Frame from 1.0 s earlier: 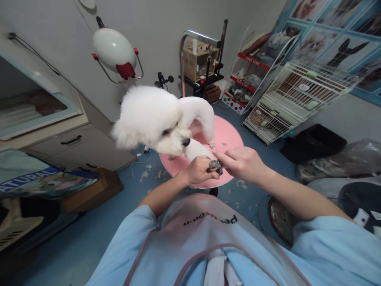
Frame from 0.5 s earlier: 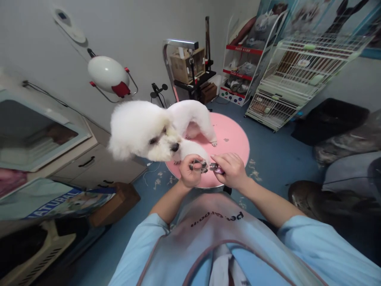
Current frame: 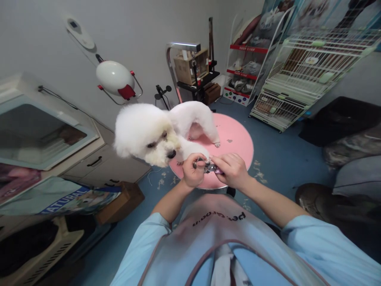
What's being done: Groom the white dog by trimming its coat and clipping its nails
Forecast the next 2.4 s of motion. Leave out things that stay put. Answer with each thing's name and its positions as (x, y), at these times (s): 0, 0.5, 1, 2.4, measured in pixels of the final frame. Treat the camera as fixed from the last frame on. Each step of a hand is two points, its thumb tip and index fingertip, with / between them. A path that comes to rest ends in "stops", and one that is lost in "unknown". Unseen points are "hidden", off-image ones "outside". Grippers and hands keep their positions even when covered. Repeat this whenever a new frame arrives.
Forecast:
pink and blue pet nail clippers: (214, 168) (225, 171) (224, 171) (240, 167)
left hand: (202, 164)/(205, 159) (213, 176)/(218, 163) (200, 166)/(202, 162) unknown
right hand: (217, 166)/(208, 158) (217, 168)/(217, 163) (218, 166)/(219, 164) (239, 155)/(229, 160)

